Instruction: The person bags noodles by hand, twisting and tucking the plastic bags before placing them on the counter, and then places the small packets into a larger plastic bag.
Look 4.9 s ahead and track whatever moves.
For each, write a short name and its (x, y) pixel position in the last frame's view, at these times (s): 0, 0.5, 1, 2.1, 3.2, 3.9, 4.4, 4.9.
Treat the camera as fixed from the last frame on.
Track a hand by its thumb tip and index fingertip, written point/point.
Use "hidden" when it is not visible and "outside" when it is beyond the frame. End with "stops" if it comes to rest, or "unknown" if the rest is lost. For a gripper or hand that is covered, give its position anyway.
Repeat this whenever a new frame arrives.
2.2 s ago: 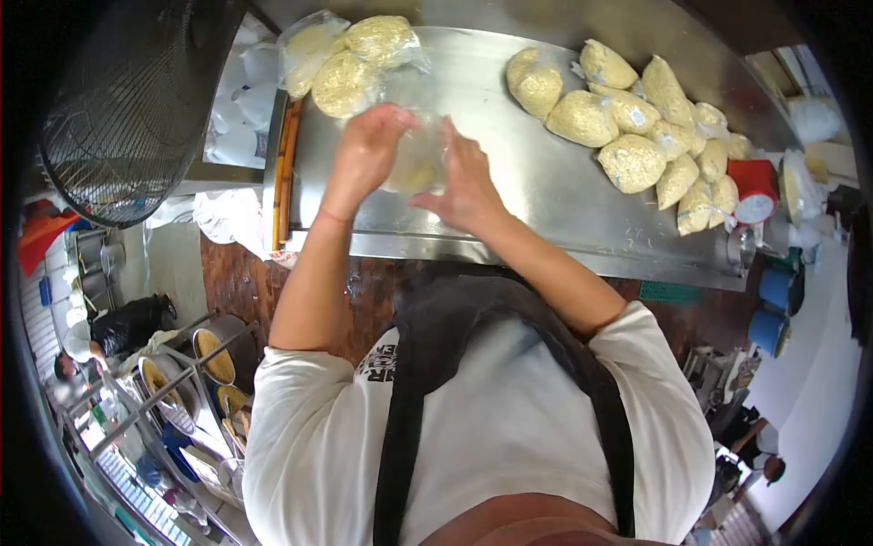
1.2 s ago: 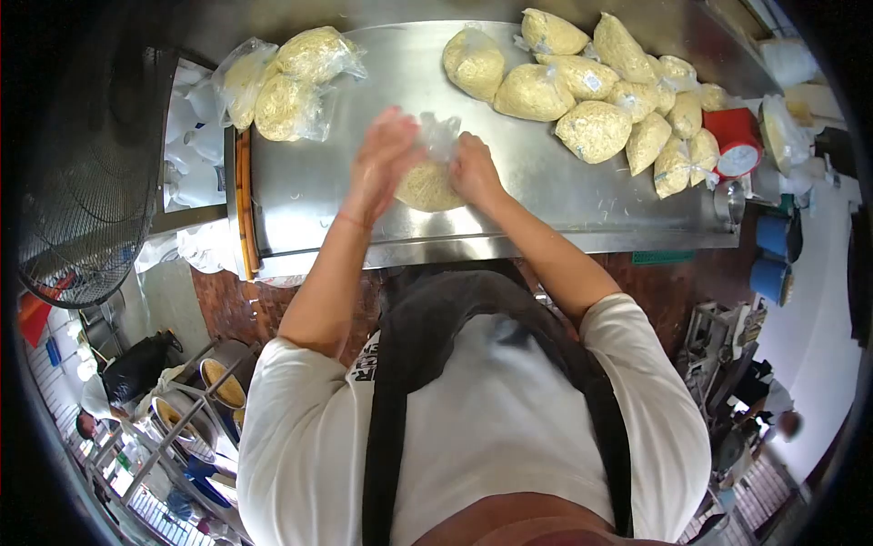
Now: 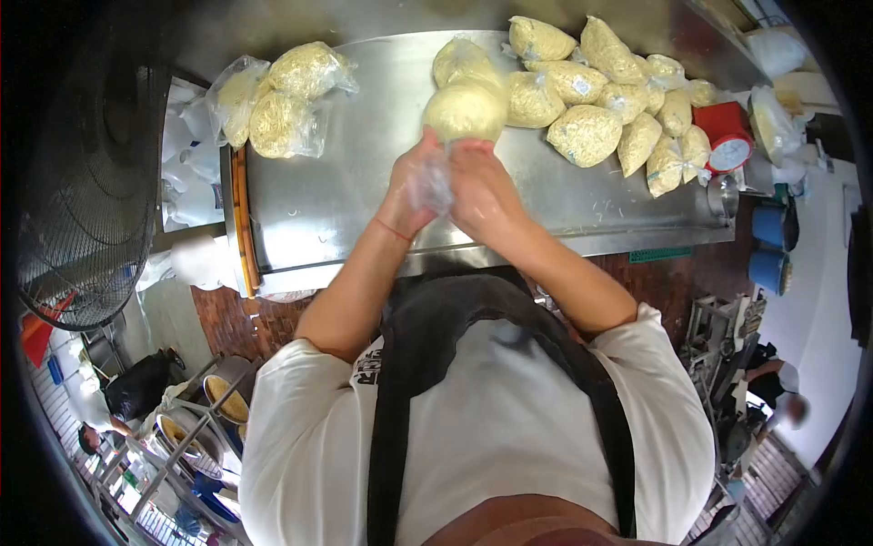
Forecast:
small clear bag of noodles: (464, 113) (425, 159) (429, 155) (538, 59) (521, 113) stops
small clear bag of noodles: (284, 124) (284, 124) (284, 124) (284, 124) (430, 180) (420, 188) (429, 121) (410, 151)
left hand: (438, 133)/(468, 142) (423, 174)/(430, 172) (416, 173)/(416, 160) (420, 81)/(400, 51) (426, 193)/(419, 159) (395, 199)/(399, 204) (424, 140)/(442, 147) (414, 169)/(420, 163)
right hand: (435, 187)/(441, 170) (434, 156)/(434, 155) (430, 165)/(428, 150) (594, 32)/(590, 32) (393, 187)/(399, 166) (428, 149)/(420, 153) (464, 174)/(453, 172) (424, 149)/(421, 136)

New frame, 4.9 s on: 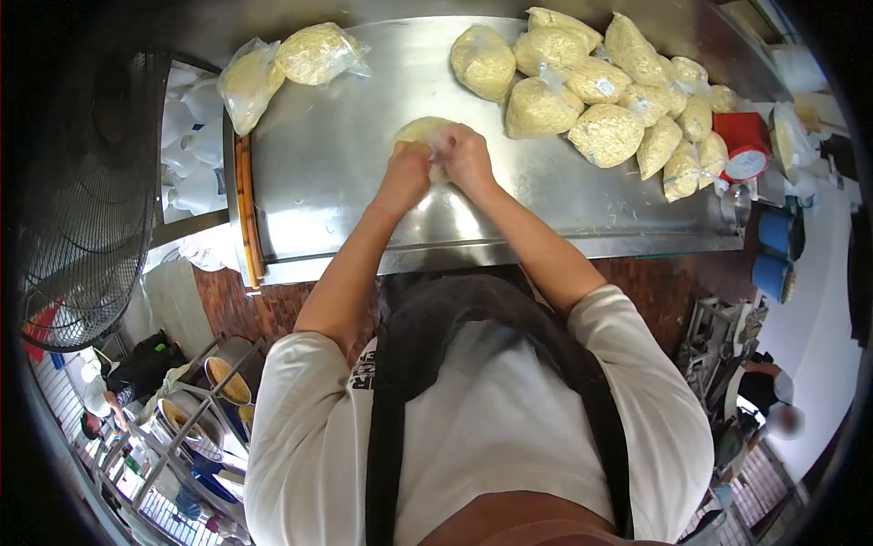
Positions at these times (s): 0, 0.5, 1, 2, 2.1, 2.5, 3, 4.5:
small clear bag of noodles: (424, 141) (442, 134) (432, 133) (589, 24) stops
small clear bag of noodles: (318, 53) (318, 53) (318, 53) (332, 49) (337, 57) (440, 188) (446, 170) (449, 161)
left hand: (431, 163)/(437, 158) (418, 151)/(420, 139) (438, 150)/(440, 144) (308, 39)/(312, 31) (307, 35)/(308, 33) (433, 126)/(431, 112) (426, 143)/(434, 139) (421, 179)/(424, 170)
right hand: (442, 143)/(439, 129) (438, 150)/(434, 131) (453, 148)/(452, 145) (543, 153)/(539, 143) (524, 143)/(522, 123) (417, 185)/(426, 148) (442, 194)/(443, 142) (434, 172)/(433, 150)

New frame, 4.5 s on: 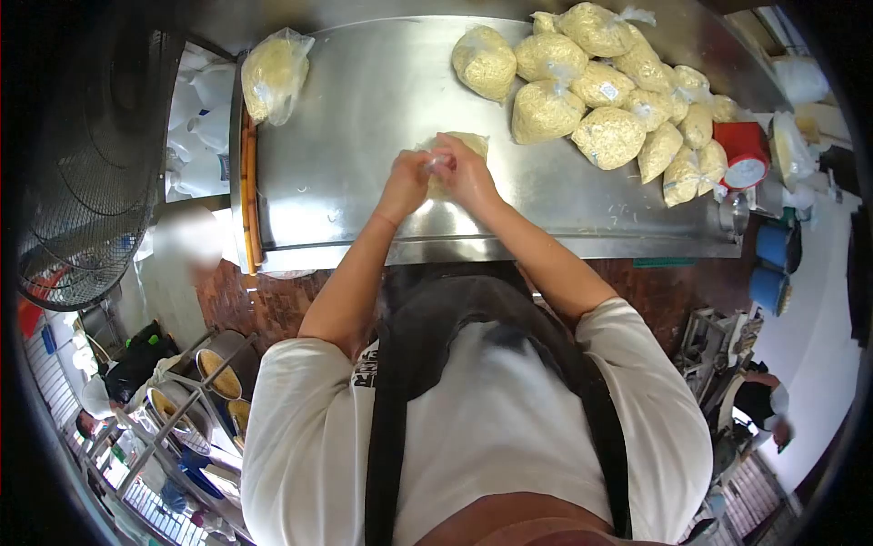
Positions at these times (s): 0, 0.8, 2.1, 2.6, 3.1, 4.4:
small clear bag of noodles: (454, 156) (464, 161) (490, 29) stops
small clear bag of noodles with label: (273, 76) (273, 76) (434, 199) (433, 186) (456, 181) (450, 178)
left hand: (427, 170)/(430, 161) (470, 175)/(476, 162) (399, 183)/(395, 175) (472, 209)/(467, 189) (393, 170)/(398, 159) (407, 172)/(412, 160)
right hand: (440, 162)/(440, 141) (472, 162)/(472, 163) (468, 167)/(464, 160) (492, 174)/(478, 158) (537, 158)/(524, 128) (446, 160)/(449, 150)

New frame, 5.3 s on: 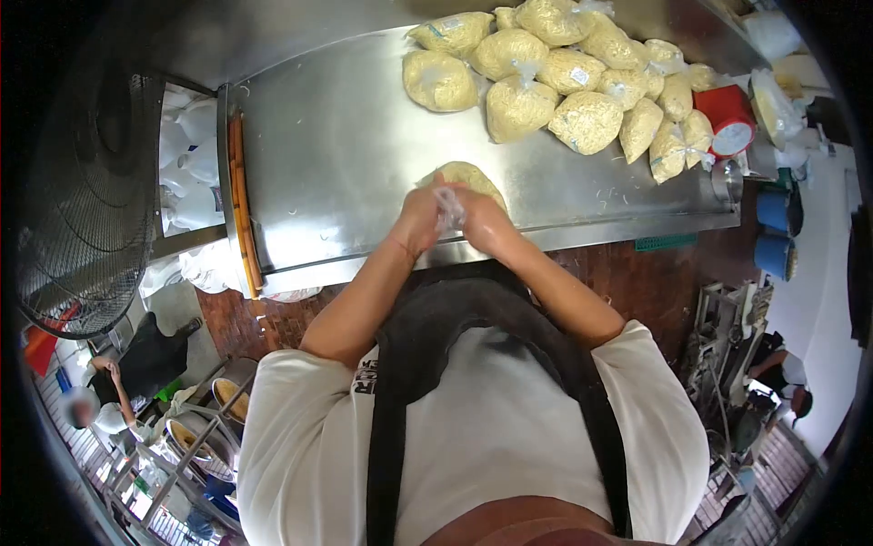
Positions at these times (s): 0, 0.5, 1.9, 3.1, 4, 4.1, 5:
small clear bag of noodles with label: (464, 191) (460, 189) (446, 157) (461, 108) (474, 70) stops
left hand: (441, 179)/(464, 191) (457, 192)/(468, 202) (441, 169)/(436, 154) (466, 86)/(458, 93) (554, 381)/(567, 358) (551, 385)/(562, 363) (525, 371)/(530, 353)
right hand: (453, 219)/(446, 209) (478, 227)/(468, 223) (459, 163)/(458, 144) (544, 341)/(546, 336) (564, 515)/(567, 518) (574, 504)/(567, 507) (563, 524)/(565, 522)

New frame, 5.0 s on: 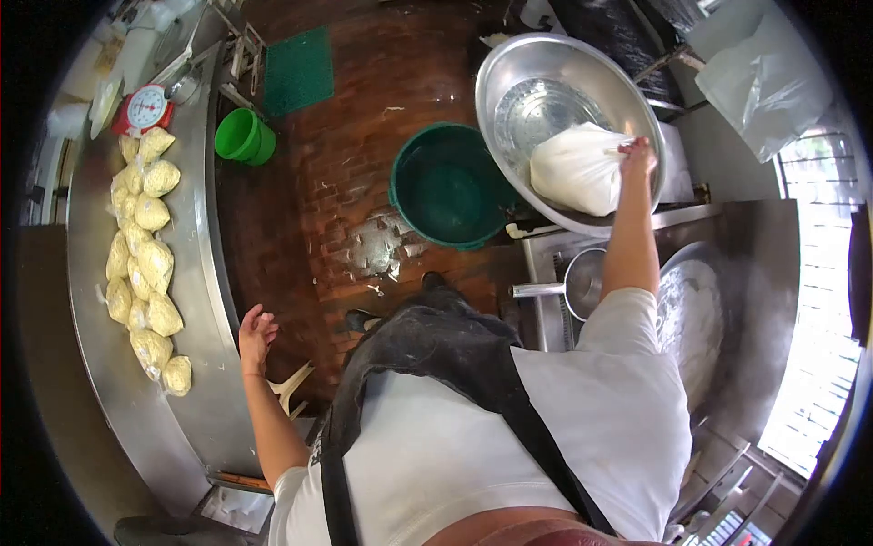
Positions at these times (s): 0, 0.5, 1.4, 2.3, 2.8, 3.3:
large white plastic carrier bag: (581, 168) (480, 172) (180, 430) (174, 417) (172, 419) (176, 412)
left hand: (266, 314)/(261, 305) (263, 334)/(260, 326) (199, 478)/(202, 470) (180, 449)/(183, 452) (174, 456)/(177, 457) (187, 447)/(188, 441)
right hand: (641, 138)/(637, 136) (606, 82)/(570, 76) (145, 390)/(143, 388) (147, 372)/(144, 376) (198, 425)/(197, 437) (136, 363)/(130, 377)

